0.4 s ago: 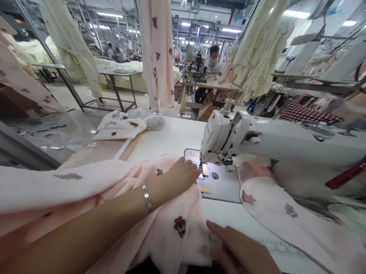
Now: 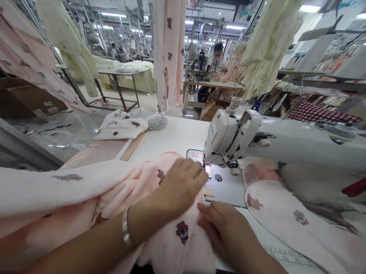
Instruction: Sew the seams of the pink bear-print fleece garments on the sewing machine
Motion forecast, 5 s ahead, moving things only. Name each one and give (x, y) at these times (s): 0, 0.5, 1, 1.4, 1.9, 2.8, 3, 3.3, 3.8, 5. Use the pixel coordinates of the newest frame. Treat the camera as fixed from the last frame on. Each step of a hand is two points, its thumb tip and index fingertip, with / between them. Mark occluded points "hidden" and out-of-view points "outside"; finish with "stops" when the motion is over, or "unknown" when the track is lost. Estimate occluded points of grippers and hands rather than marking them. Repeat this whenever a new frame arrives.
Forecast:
pink bear-print fleece garment: (140, 202) (139, 200) (147, 194) (149, 191) (153, 192) (152, 190) (152, 190) (165, 185) (159, 169) (155, 163)
left hand: (196, 182)/(199, 181) (205, 223)/(205, 192) (204, 195)/(206, 175) (202, 208)/(200, 201) (199, 201)/(203, 197) (195, 173)/(199, 173) (193, 175)/(198, 175) (199, 165)/(203, 160) (205, 206)/(202, 201) (201, 179)/(203, 172)
right hand: (205, 220)/(199, 212) (215, 185)/(216, 190) (220, 173)/(219, 176) (214, 213)/(209, 213) (213, 219)/(207, 215) (207, 192)/(205, 187) (207, 190)/(206, 191) (220, 176)/(219, 181) (215, 201)/(209, 199) (207, 190)/(206, 189)

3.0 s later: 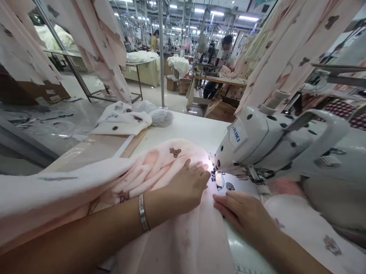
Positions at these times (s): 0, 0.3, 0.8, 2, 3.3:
pink bear-print fleece garment: (154, 198) (168, 192) (163, 175) (158, 165) (146, 181)
left hand: (203, 183)/(208, 182) (209, 171)/(214, 166) (219, 226)/(214, 218) (212, 188)/(213, 179) (195, 204)/(203, 190)
right hand: (219, 203)/(216, 202) (234, 187)/(232, 191) (230, 219)/(222, 215) (219, 203)/(216, 200) (236, 185)/(230, 183)

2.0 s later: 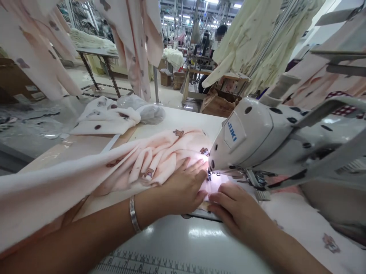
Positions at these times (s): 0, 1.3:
pink bear-print fleece garment: (146, 167) (132, 187)
left hand: (205, 191)/(207, 180) (188, 209)/(196, 192)
right hand: (213, 206)/(210, 204) (232, 186)/(225, 184)

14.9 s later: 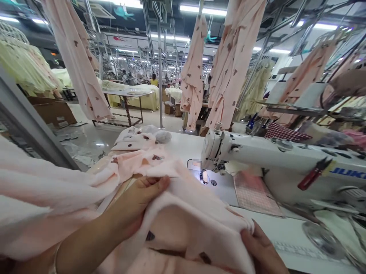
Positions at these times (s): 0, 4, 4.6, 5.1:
pink bear-print fleece garment: (154, 202) (166, 185) stops
left hand: (174, 184)/(178, 183) (208, 225)/(213, 222) (218, 233)/(211, 217) (207, 234)/(206, 240)

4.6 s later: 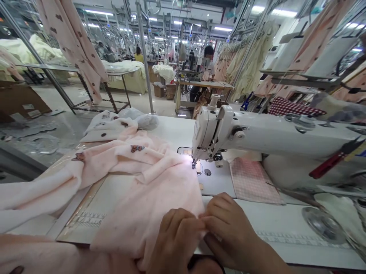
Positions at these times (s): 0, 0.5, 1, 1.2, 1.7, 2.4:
pink bear-print fleece garment: (146, 186) (148, 183) (147, 165) (146, 159) (148, 158) (138, 155)
left hand: (213, 247)/(203, 225) (199, 240)/(198, 246) (192, 210)/(195, 196) (192, 202)/(195, 183) (193, 188)/(194, 184) (192, 170)/(191, 173)
right hand: (209, 226)/(203, 232) (214, 240)/(209, 243) (201, 197)/(198, 197) (201, 185)/(195, 184) (201, 182)/(196, 179) (202, 184)/(196, 181)

